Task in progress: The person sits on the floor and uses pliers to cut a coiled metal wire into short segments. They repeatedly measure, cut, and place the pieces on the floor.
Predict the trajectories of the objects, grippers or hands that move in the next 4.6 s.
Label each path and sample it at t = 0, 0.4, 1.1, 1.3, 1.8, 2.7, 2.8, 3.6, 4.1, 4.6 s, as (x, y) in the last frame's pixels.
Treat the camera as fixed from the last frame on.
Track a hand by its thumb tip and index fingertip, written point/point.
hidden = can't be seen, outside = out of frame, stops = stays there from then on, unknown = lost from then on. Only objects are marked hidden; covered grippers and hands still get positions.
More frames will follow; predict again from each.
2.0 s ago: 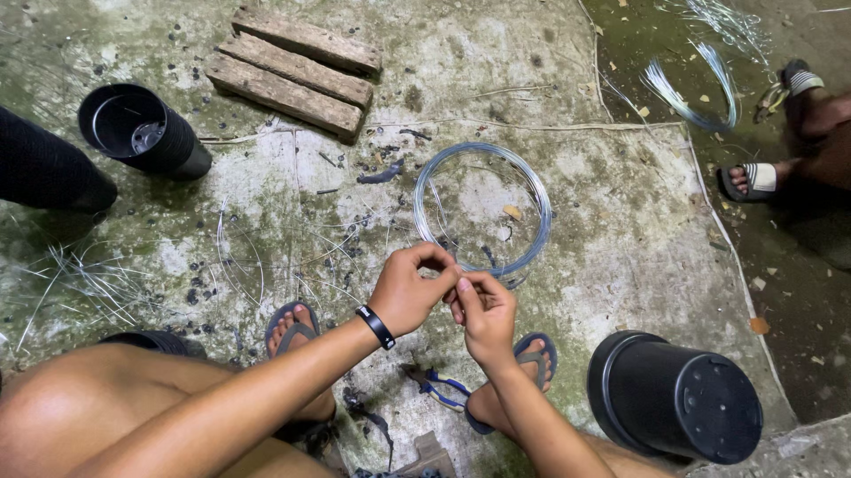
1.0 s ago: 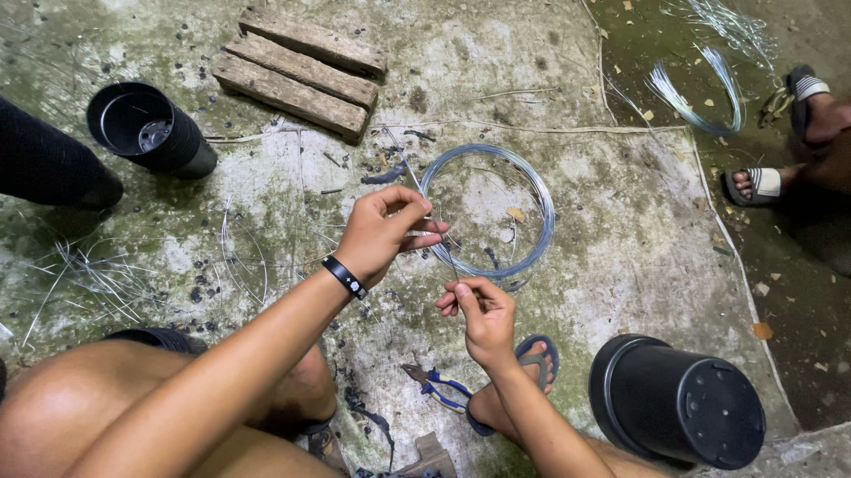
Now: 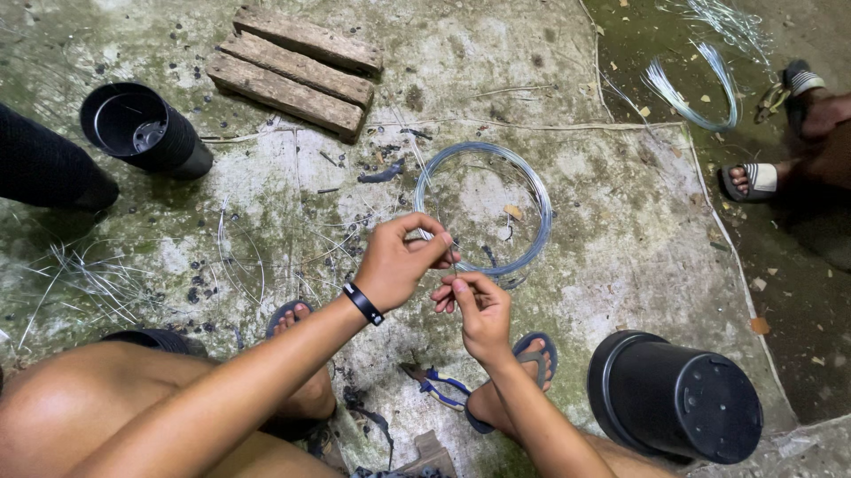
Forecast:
left hand: (445, 240)/(446, 240) (453, 253)/(451, 251) (441, 235)/(440, 235) (442, 238)/(443, 236) (453, 266)/(449, 270) (449, 263)/(446, 263) (449, 271)/(447, 272) (445, 273)/(443, 271) (444, 270)/(442, 272) (441, 265)/(439, 266)

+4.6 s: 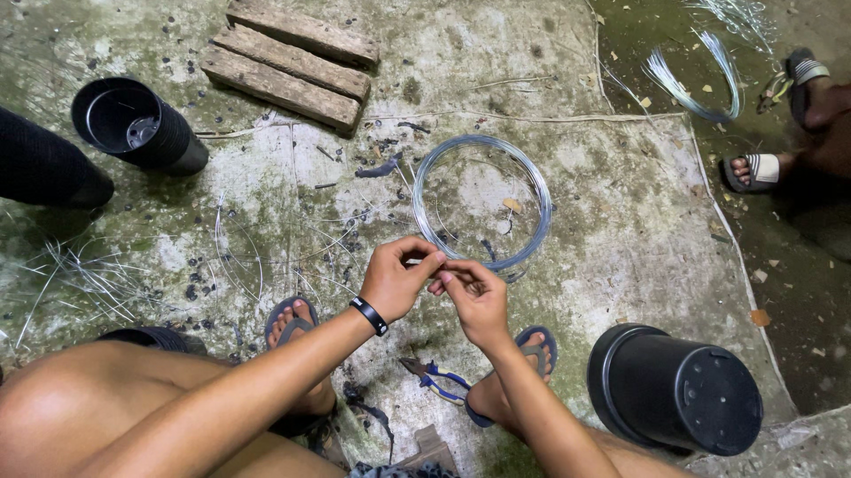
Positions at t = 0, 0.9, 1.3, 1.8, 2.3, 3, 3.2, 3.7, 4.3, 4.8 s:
blue-handled pliers: (432, 376) (432, 376) (432, 376) (432, 376) (432, 376) (426, 370) (448, 334) (444, 289) (454, 287) (420, 288)
short wire segment: (418, 204) (410, 204) (412, 203) (414, 208) (392, 203) (399, 209) (403, 217) (415, 226) (418, 228) (421, 232)
long loose wire strand: (511, 276) (509, 280) (508, 279) (509, 280) (477, 285) (468, 284) (461, 275) (460, 267) (461, 274) (457, 278)
left hand: (440, 258)/(438, 258) (434, 253)/(434, 252) (440, 259)/(437, 257) (442, 269)/(438, 269) (411, 239)/(413, 241) (411, 247)/(411, 253) (412, 254)/(413, 260) (416, 261)/(418, 267) (421, 266)/(422, 270) (422, 272)/(423, 277)
right hand: (445, 277)/(440, 265) (446, 275)/(439, 271) (449, 276)/(444, 274) (446, 275)/(439, 274) (456, 317)/(456, 314) (433, 385)/(439, 367) (453, 347)/(454, 343) (480, 310)/(474, 301) (503, 318)/(509, 310) (474, 317)/(478, 302)

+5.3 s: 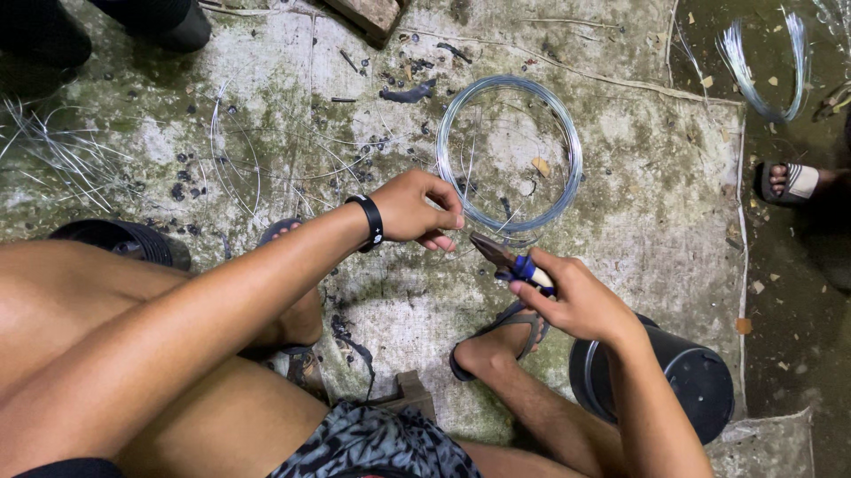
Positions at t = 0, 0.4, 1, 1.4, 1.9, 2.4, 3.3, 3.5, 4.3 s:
blue-handled pliers: (520, 268) (554, 257) (511, 278) (500, 275) (488, 272) stops
short wire segment: (469, 173) (468, 168) (467, 181) (474, 187) (478, 194) stops
left hand: (459, 220)/(458, 224) (460, 216)/(459, 220) (456, 223)/(456, 231) (458, 231)/(454, 237) (462, 242)/(455, 243) stops
right hand: (514, 292)/(521, 277) (542, 284)/(531, 248) (510, 295)/(521, 285) (504, 295)/(515, 281) (508, 293)/(505, 282) (506, 287)/(504, 280) (506, 285)/(507, 277) (501, 289)/(507, 276) (495, 290)/(504, 276)

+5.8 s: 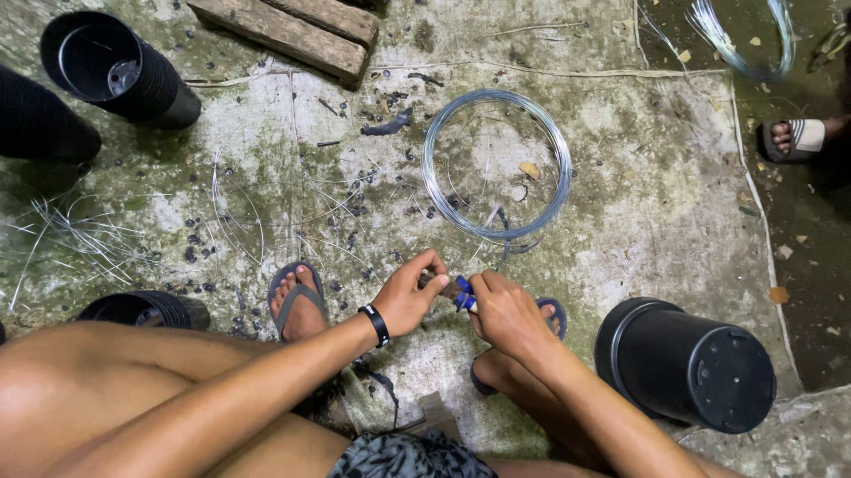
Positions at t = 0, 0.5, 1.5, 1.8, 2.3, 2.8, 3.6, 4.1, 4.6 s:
blue-handled pliers: (463, 293) (462, 293) (447, 340) (449, 354) stops
short wire segment: (448, 228) (446, 225) (450, 211) (447, 205) (448, 205) (448, 211) (454, 227) (449, 223) hidden
short curved wire segment: hidden hidden hidden hidden hidden hidden (463, 193) (504, 148) hidden
left hand: (445, 281)/(438, 278) (447, 278)/(438, 278) (443, 268)/(436, 271) (446, 257)/(441, 257) (443, 253)/(441, 253) (439, 249)/(435, 255) (450, 286)/(438, 284) (441, 275)/(431, 276) (430, 276)/(432, 264)
right hand: (474, 309)/(478, 290) (481, 305)/(466, 271) (445, 335)/(447, 312) (447, 282)/(448, 271) (443, 264)/(437, 259) (447, 260)/(440, 258) (451, 235)/(440, 229) (488, 197)/(482, 192) (264, 186)/(274, 165)

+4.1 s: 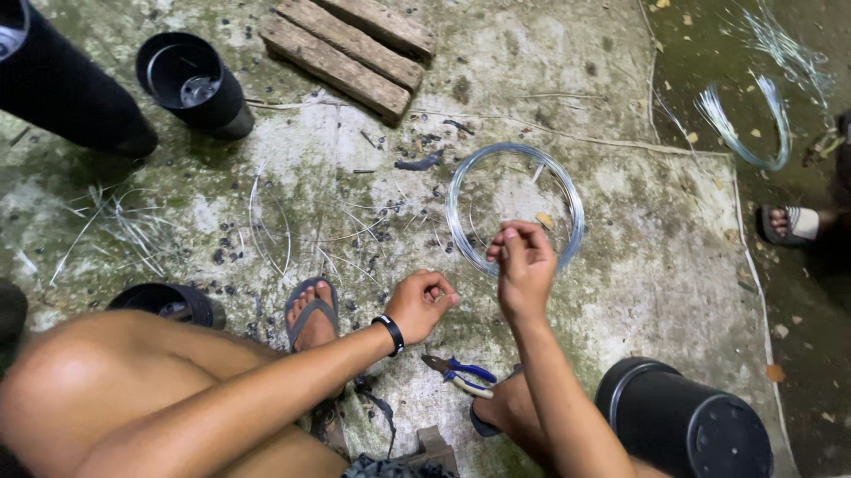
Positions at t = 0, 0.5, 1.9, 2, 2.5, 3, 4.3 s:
short wire segment: (468, 252) hidden (453, 245) (454, 248) (448, 209) (456, 187) (522, 279)
short curved wire segment: (529, 186) hidden (231, 188) stops
left hand: (457, 299)/(447, 300) (444, 302)/(447, 291) (423, 250)/(416, 251) (421, 248)/(416, 250) (434, 186)/(430, 187) (470, 218)/(463, 219) (503, 401)/(498, 392)
right hand: (508, 230)/(503, 226) (318, 198)/(327, 183) (517, 248)/(504, 239) (511, 252)/(497, 241) (466, 281)/(448, 274) (457, 272)/(425, 285) (569, 151)/(546, 150)

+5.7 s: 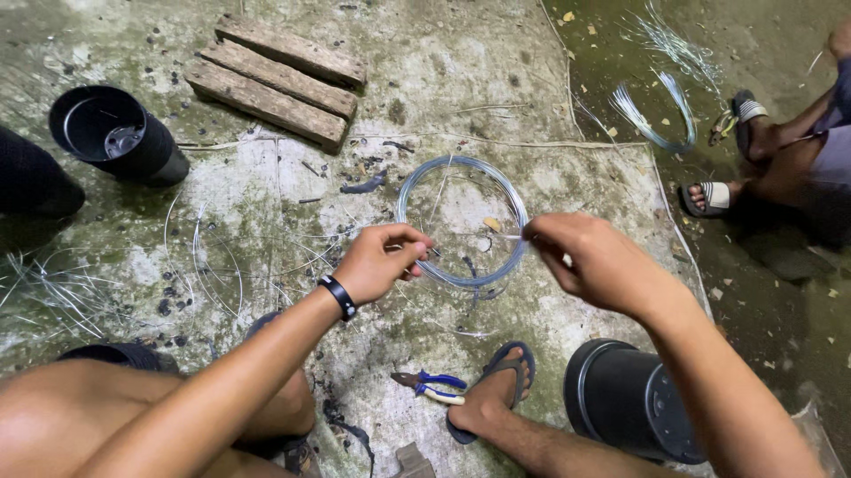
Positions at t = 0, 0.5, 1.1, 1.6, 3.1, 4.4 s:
short wire segment: (437, 202) (464, 214) (460, 223) (457, 244) (438, 255) (434, 257)
long loose wire strand: (500, 235) (474, 326) (464, 335) (472, 313) (460, 324) (517, 284)
left hand: (419, 249)/(427, 247) (432, 268)/(444, 269) (429, 263)/(439, 267) (438, 287)/(447, 294) (438, 286)/(448, 292) (440, 286)/(450, 288)
right hand: (537, 252)/(532, 240) (513, 219)/(509, 211) (492, 191)/(491, 186) (488, 195)/(481, 193) (448, 264)/(441, 271) (442, 257)/(433, 262)

